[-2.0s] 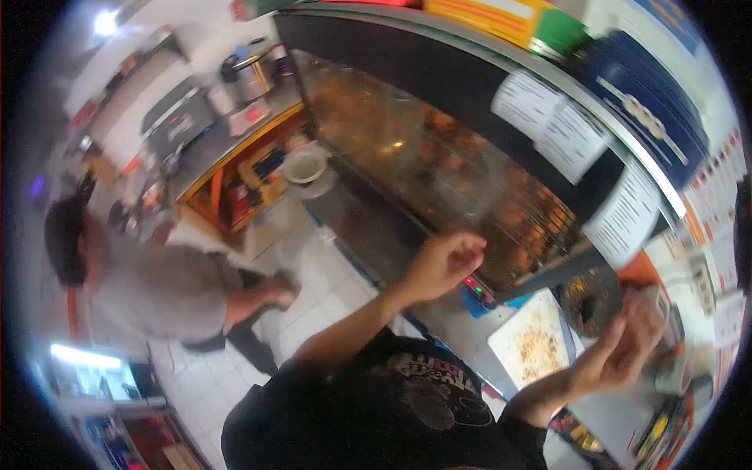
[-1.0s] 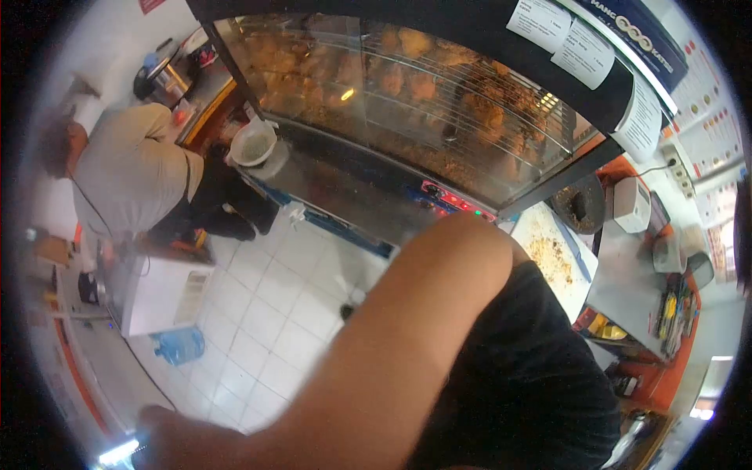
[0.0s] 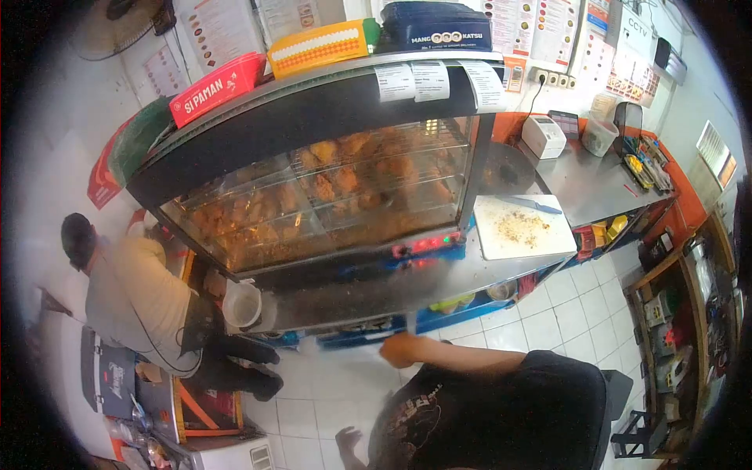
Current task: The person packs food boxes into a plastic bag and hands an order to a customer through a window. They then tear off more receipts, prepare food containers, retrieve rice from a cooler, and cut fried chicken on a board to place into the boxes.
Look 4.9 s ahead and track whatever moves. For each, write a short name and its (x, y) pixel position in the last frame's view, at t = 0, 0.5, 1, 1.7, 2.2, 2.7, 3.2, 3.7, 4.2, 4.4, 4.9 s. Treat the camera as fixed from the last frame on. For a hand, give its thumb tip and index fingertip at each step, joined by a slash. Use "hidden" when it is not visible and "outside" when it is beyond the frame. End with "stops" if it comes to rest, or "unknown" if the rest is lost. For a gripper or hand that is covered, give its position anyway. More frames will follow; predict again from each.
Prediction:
blue takeout box: hidden hidden hidden (425, 4) outside outside (572, 120) (447, 156) (315, 343) (294, 370) (314, 350)
left hand: (349, 431)/(355, 429) (353, 328)/(355, 323) outside (438, 5)/(432, 7) outside outside (681, 167)/(665, 160) (616, 274)/(603, 241) (296, 348)/(286, 328) (269, 389)/(275, 374) (275, 350)/(283, 340)
right hand: (395, 359)/(396, 357) (426, 329)/(427, 325) (488, 284)/(490, 283) (533, 277)/(532, 280) (537, 258)/(532, 252) (601, 178)/(601, 162) (664, 105)/(694, 107) (548, 248)/(614, 179) (350, 380)/(322, 330) (327, 353)/(315, 319) (325, 305)/(332, 316)

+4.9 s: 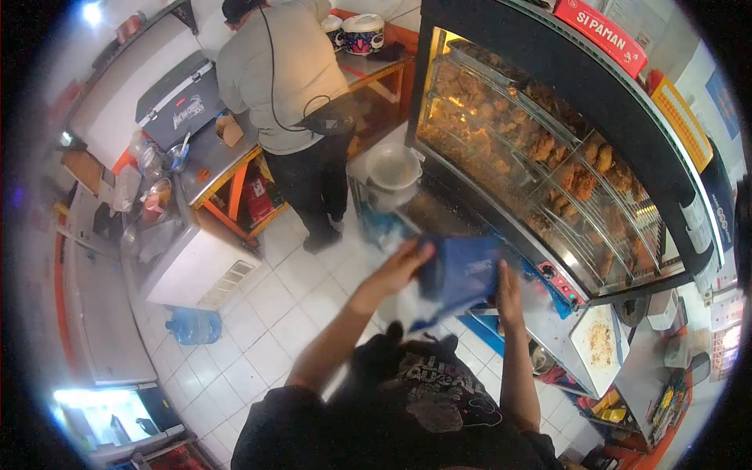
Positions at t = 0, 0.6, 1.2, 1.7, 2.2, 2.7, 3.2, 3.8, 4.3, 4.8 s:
blue takeout box: (452, 282) (418, 263) (416, 198) (440, 211) (454, 195) (447, 205) (464, 209) (442, 215) (445, 205) (445, 205)
left hand: (427, 250)/(435, 246) (416, 240)/(422, 242) (422, 202)/(428, 207) (404, 240)/(406, 243) (454, 147)/(461, 146) outside outside outside outside outside
right hand: (504, 263)/(488, 270) (433, 295)/(443, 262) (426, 227)/(436, 204) (464, 228)/(473, 241) (440, 245)/(444, 242) (447, 253)/(445, 253) (468, 245)/(467, 247) (429, 236)/(441, 222) (422, 230)/(424, 221) (434, 231)/(434, 229)

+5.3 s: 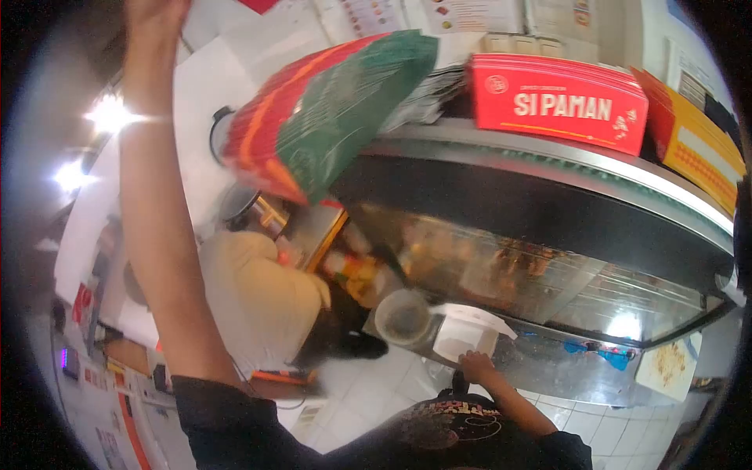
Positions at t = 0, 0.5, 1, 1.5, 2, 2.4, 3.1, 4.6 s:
red and green takeout box: (253, 6) (76, 359) (384, 445) (394, 467) (425, 458) (415, 465) (459, 450) (528, 409)
right hand: (464, 368)/(464, 361) (463, 361)/(462, 346) (399, 426)/(395, 406) outside/(399, 459) (461, 457)/(456, 432) (449, 457)/(446, 441) outside/(468, 466) (555, 416)/(546, 409)

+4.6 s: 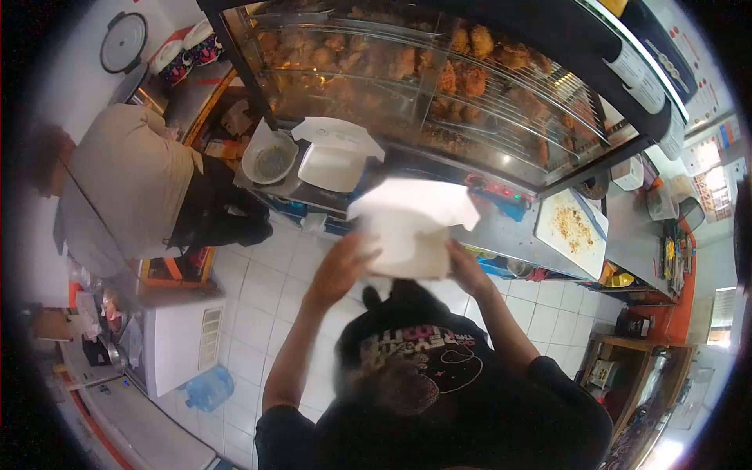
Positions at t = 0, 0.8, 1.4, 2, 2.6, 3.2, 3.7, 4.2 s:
red and green takeout box: (411, 229) (404, 172) stops
left hand: (359, 259)/(368, 253) (355, 207)/(359, 193) (386, 308)/(380, 305) (369, 311)/(368, 311) (363, 318)/(362, 318) (347, 361)/(347, 357) (326, 407)/(324, 405) (246, 404)/(242, 399)
right hand: (447, 243)/(436, 241) (432, 191)/(436, 190) (440, 256)/(438, 251) (422, 240)/(414, 230) (441, 243)/(436, 235) (370, 288)/(358, 275) (259, 384)/(251, 374) (196, 351)/(193, 341)

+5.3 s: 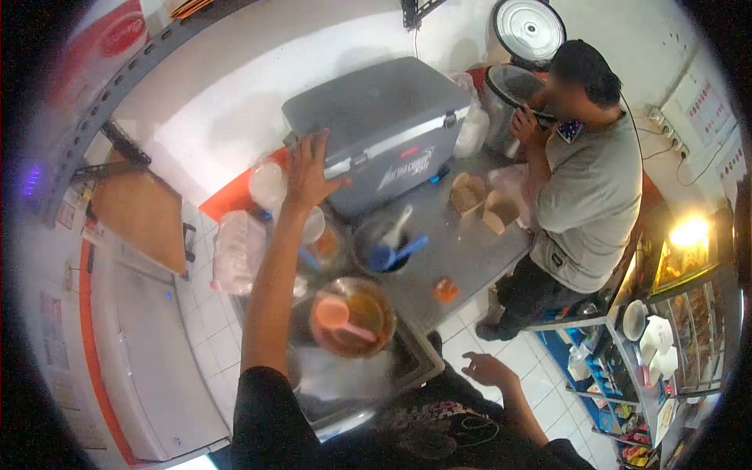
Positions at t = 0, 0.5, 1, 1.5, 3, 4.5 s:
gray cooler lid: (376, 106) (360, 84) (347, 52) (363, 55) (687, 361) hidden
wrapped rice portion: hidden hidden (374, 120) (372, 116) (608, 427) (648, 339)
left hand: (344, 177)/(325, 128) (331, 144)/(323, 108) (289, 50)/(297, 46) (300, 70)/(306, 62) (604, 421)/(604, 413) (645, 344)/(650, 335)
right hand: (464, 370)/(465, 356) (441, 257)/(438, 246) (365, 122)/(367, 113) (359, 126)/(373, 107) (614, 445)/(613, 436) (659, 409)/(657, 407)

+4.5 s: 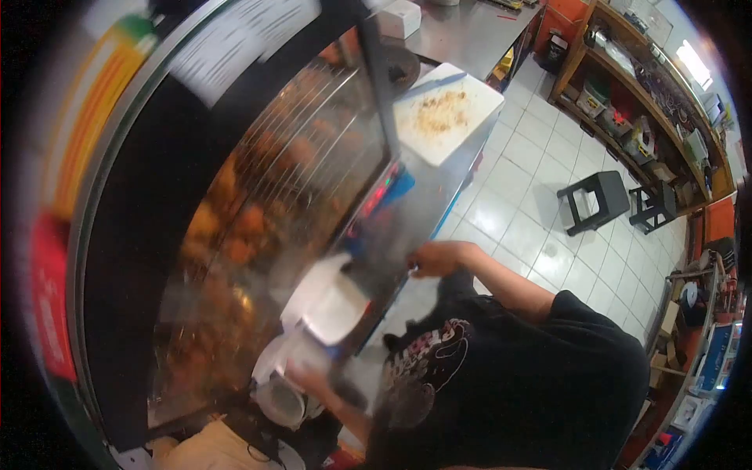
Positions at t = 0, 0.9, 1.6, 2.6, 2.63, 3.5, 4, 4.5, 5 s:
sliding glass warmer door: (305, 164) (305, 164) (305, 164) (305, 164) (305, 164) (234, 314) (245, 283) (306, 161) (326, 179)
fried chicken cutlet: hidden hidden hidden hidden hidden hidden (292, 121) (453, 109) (435, 110)
left hand: (303, 364)/(289, 358) (420, 286)/(406, 285) (466, 80)/(464, 69) (442, 127)/(434, 122) (417, 125)/(407, 114) (270, 249)/(239, 242) (282, 227)/(255, 219) (337, 161)/(313, 144) (452, 142)/(442, 130)
right hand: (414, 277)/(412, 269) (354, 88)/(347, 98) (487, 60)/(459, 57) (479, 58)/(423, 55) (476, 58)/(422, 57) (265, 130)/(255, 120) (281, 108)/(264, 98) (462, 114)/(462, 115) (451, 86)/(438, 78)

